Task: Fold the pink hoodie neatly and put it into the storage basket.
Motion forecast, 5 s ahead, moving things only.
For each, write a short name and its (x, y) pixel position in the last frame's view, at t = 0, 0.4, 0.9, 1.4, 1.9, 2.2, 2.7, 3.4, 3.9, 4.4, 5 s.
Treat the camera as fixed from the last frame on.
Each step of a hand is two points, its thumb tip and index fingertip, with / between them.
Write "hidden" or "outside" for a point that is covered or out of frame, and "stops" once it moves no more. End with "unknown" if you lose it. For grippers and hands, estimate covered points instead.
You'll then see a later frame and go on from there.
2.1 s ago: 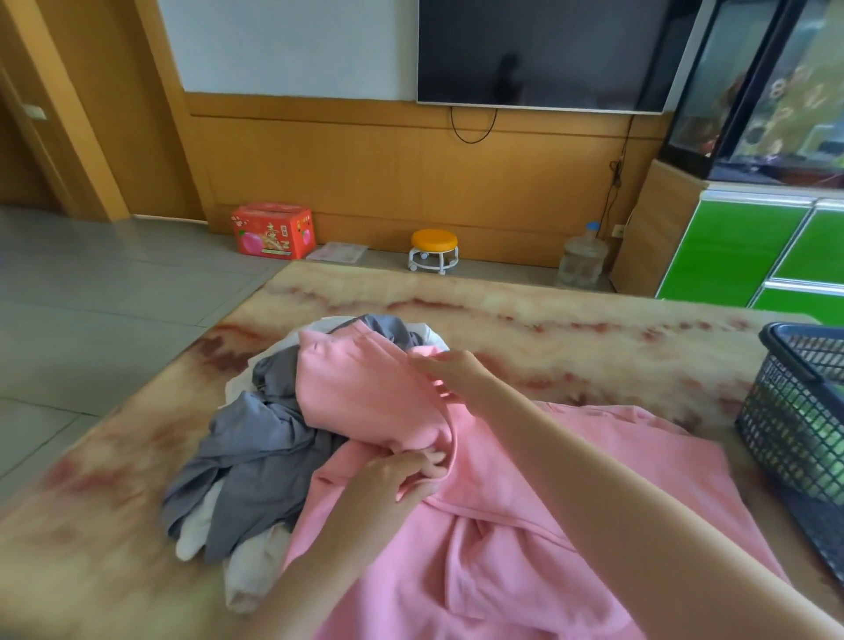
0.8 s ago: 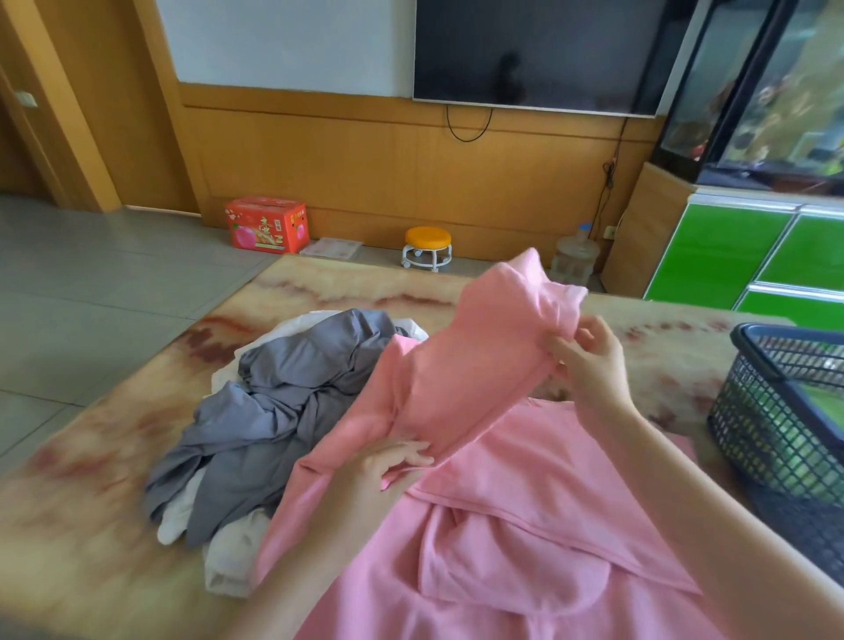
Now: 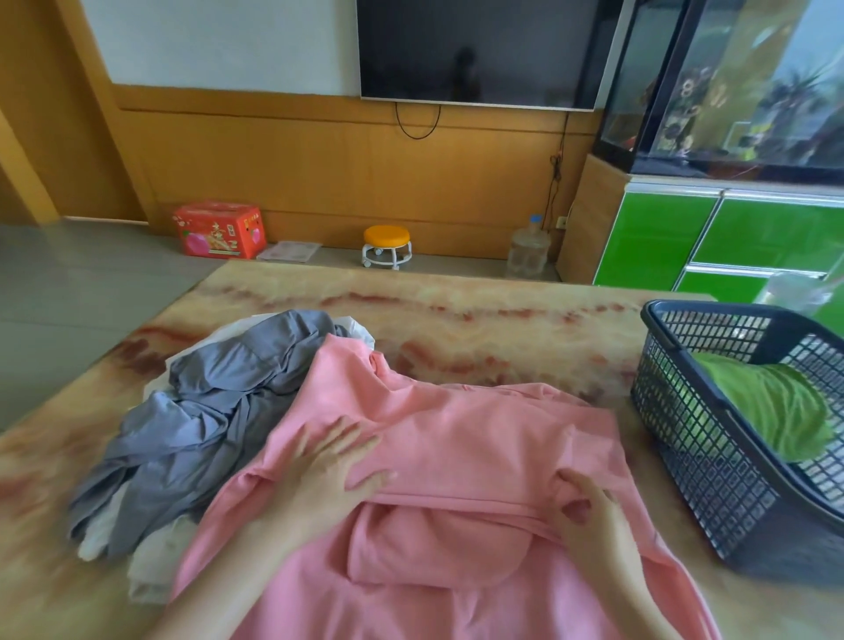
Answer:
pink hoodie: (442, 508) (441, 501) (439, 492) (442, 492) (435, 511) (430, 510) (420, 500) (507, 512) (505, 513) (504, 517) (529, 607)
left hand: (388, 475)/(388, 424) (392, 390)/(392, 361) (369, 389)/(368, 363) (386, 419)/(362, 422) (295, 422)/(265, 403) (304, 424)/(271, 446) (327, 451)/(314, 434) (506, 506)/(494, 450) (501, 516)/(487, 462) (501, 525)/(479, 481) outside
right hand: (550, 509)/(552, 475) (521, 417)/(524, 388) (505, 415)/(525, 379) (547, 482)/(554, 424) (443, 427)/(442, 413) (315, 368)/(352, 363) (338, 351)/(336, 349) (524, 429)/(520, 378) (507, 422)/(515, 375) (491, 438)/(496, 403) outside/(495, 584)

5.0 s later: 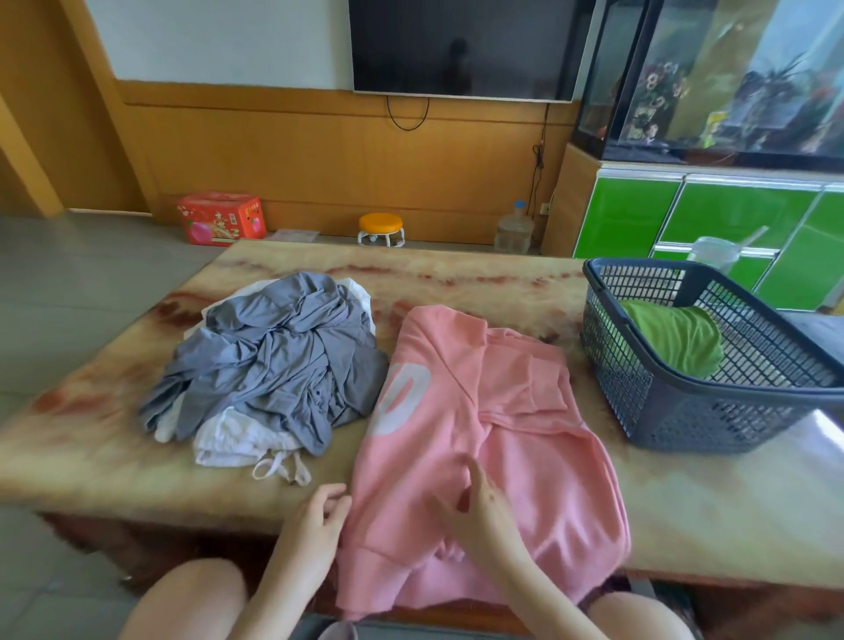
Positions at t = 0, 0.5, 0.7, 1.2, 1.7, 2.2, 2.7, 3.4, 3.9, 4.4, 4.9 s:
pink hoodie: (481, 455) (484, 468) (485, 468) (485, 472) (485, 459) (490, 463) (476, 445) (462, 447) (433, 430) stops
left hand: (348, 501)/(352, 494) (381, 549)/(371, 556) (390, 562)/(349, 541) (364, 578)/(371, 522) (417, 507)/(421, 467) (491, 393)/(495, 385) (589, 388)/(547, 370) (475, 337)/(472, 336) (421, 364)/(447, 327) (450, 368)/(447, 341) (448, 338)/(443, 315)
right hand: (429, 494)/(459, 446) (493, 519)/(498, 466) (474, 551)/(494, 489) (485, 564)/(469, 500) (457, 495)/(460, 454) (597, 420)/(600, 431) (584, 473)/(593, 481) (472, 415)/(463, 416) (424, 447)/(411, 440) (430, 462)/(442, 396) (417, 466)/(420, 394)

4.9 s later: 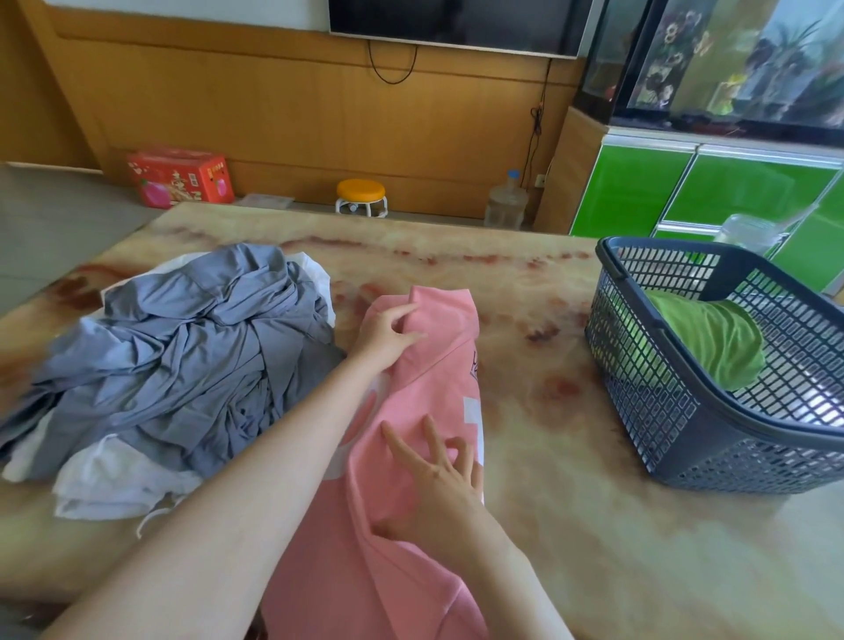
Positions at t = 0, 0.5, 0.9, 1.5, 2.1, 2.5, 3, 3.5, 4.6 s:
pink hoodie: (389, 462) (388, 457) (386, 458) (389, 528) (381, 533) (382, 528) (376, 534) (373, 547) (363, 528)
left hand: (424, 336)/(418, 304) (392, 327)/(412, 313) (408, 377)/(420, 355) (355, 522)/(375, 468) (359, 610)/(355, 538) outside/(338, 625) outside outside (308, 613)/(315, 559)
right hand: (370, 521)/(380, 417) (347, 530)/(365, 418) (352, 535)/(370, 422) outside outside outside outside outside outside/(436, 601)

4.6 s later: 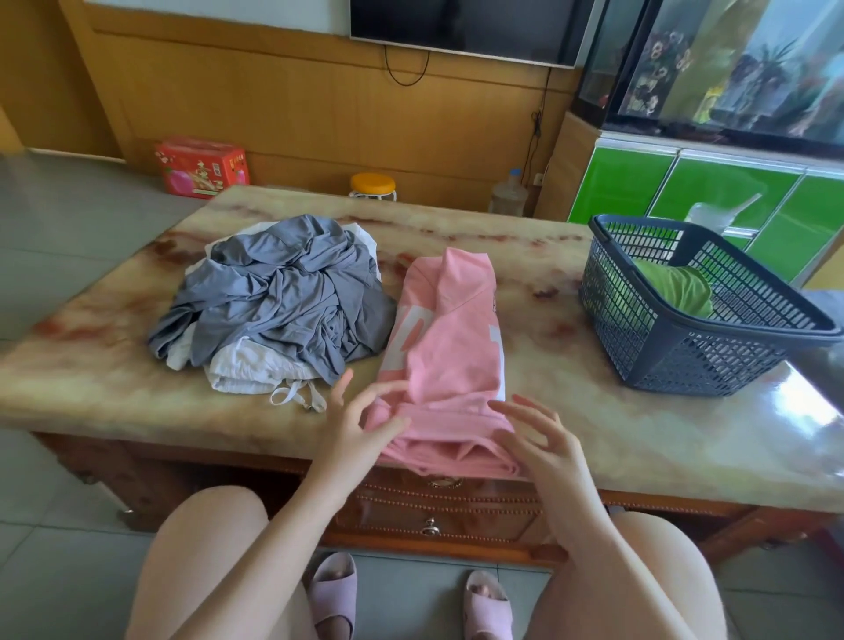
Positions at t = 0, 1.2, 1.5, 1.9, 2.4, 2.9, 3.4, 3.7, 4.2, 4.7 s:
pink hoodie: (444, 369) (448, 336) (448, 342) (445, 339) (446, 341) (455, 353) (455, 357) (452, 350) (450, 350) (461, 362)
left hand: (411, 419)/(414, 388) (410, 360)/(416, 332) (425, 371)/(416, 345) (410, 421)/(412, 349) (385, 381)/(394, 359) (423, 361)/(415, 373) (419, 350)/(397, 352) (419, 360)/(429, 348) (416, 416)/(419, 351) (430, 334)/(407, 325)
right hand: (495, 432)/(491, 407) (488, 370)/(490, 331) (484, 391)/(486, 360) (467, 425)/(472, 366) (499, 385)/(489, 378) (505, 402)/(506, 397) (499, 364)/(507, 377) (498, 364)/(495, 345) (485, 422)/(490, 355) (509, 352)/(500, 345)

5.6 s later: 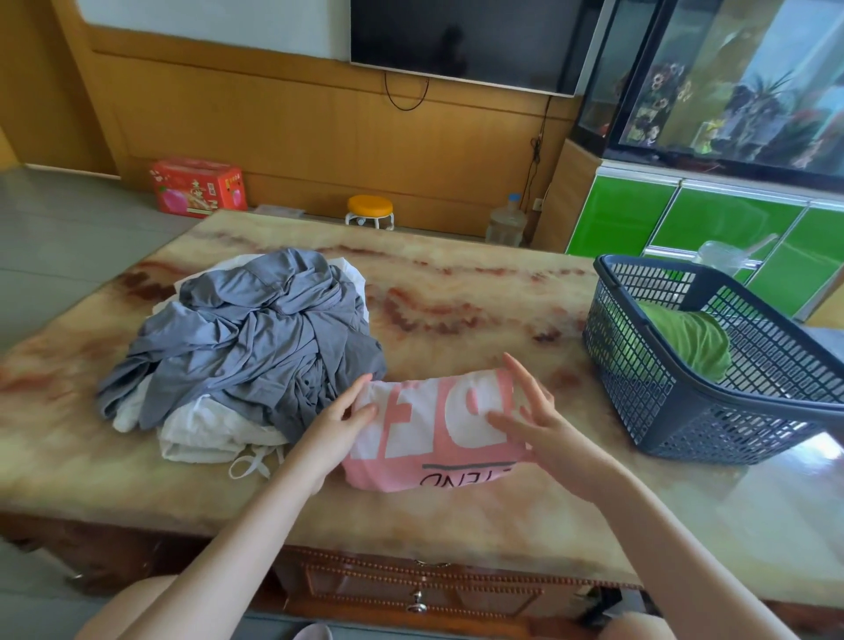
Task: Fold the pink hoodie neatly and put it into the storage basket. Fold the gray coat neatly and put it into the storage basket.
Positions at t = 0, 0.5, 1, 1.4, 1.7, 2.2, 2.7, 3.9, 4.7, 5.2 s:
pink hoodie: (438, 431) (437, 435) (437, 439) (449, 427) (536, 363) (782, 305) (740, 372) (732, 386) (665, 384) (665, 384)
gray coat: (253, 340) (253, 340) (253, 340) (253, 340) (253, 340) (253, 340) (253, 340) (253, 340) (253, 340) (266, 352)
left hand: (379, 398)/(374, 364) (388, 410)/(376, 373) (381, 434)/(385, 386) (404, 414)/(399, 366) (490, 355)/(482, 295) (742, 294)/(720, 240) (702, 358)/(677, 325) (752, 359)/(721, 301) (340, 368)/(318, 334) (312, 361)/(310, 359)
right hand: (485, 407)/(501, 354) (488, 423)/(477, 389) (492, 442)/(485, 395) (505, 427)/(500, 380) (612, 369)/(595, 309) outside/(834, 259) (792, 372)/(762, 334) (770, 372)/(741, 318) (447, 371)/(434, 350) (335, 377)/(347, 358)

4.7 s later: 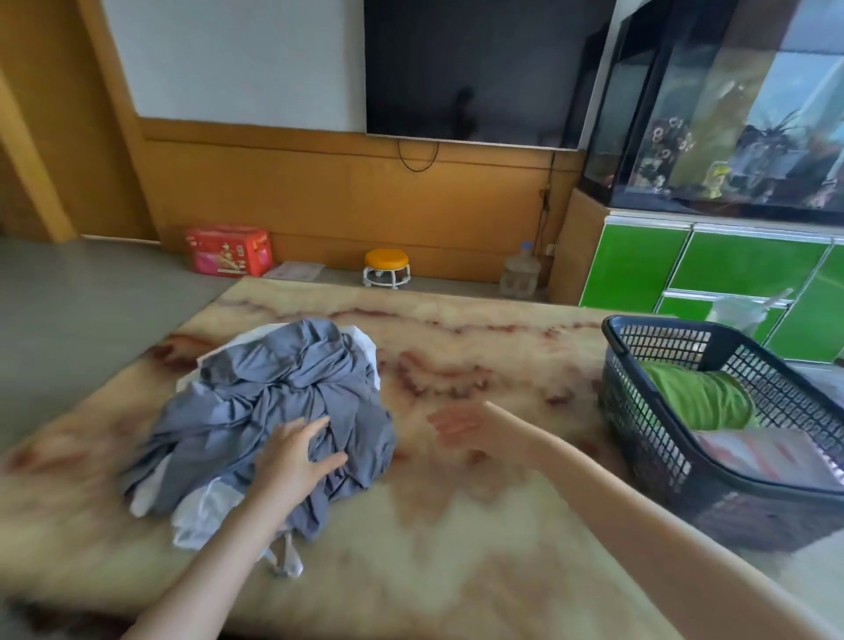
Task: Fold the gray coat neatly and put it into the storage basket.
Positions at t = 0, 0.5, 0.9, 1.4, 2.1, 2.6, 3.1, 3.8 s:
gray coat: (277, 409) (284, 413) (318, 412) (347, 437) (379, 445) (384, 454) (381, 434) (440, 463)
left hand: (347, 448)/(327, 412) (319, 443)/(319, 436) (327, 424)/(328, 397) (361, 417)/(359, 366) (372, 294)/(373, 308) (403, 386)/(411, 382) (370, 479)/(384, 457) (437, 523)/(425, 487)
right hand: (453, 450)/(441, 426) (344, 453)/(356, 431) (506, 398)/(494, 383) (491, 426)/(495, 403) (478, 357)/(478, 355) (466, 410)/(465, 392) (411, 512)/(408, 510) (569, 525)/(535, 500)

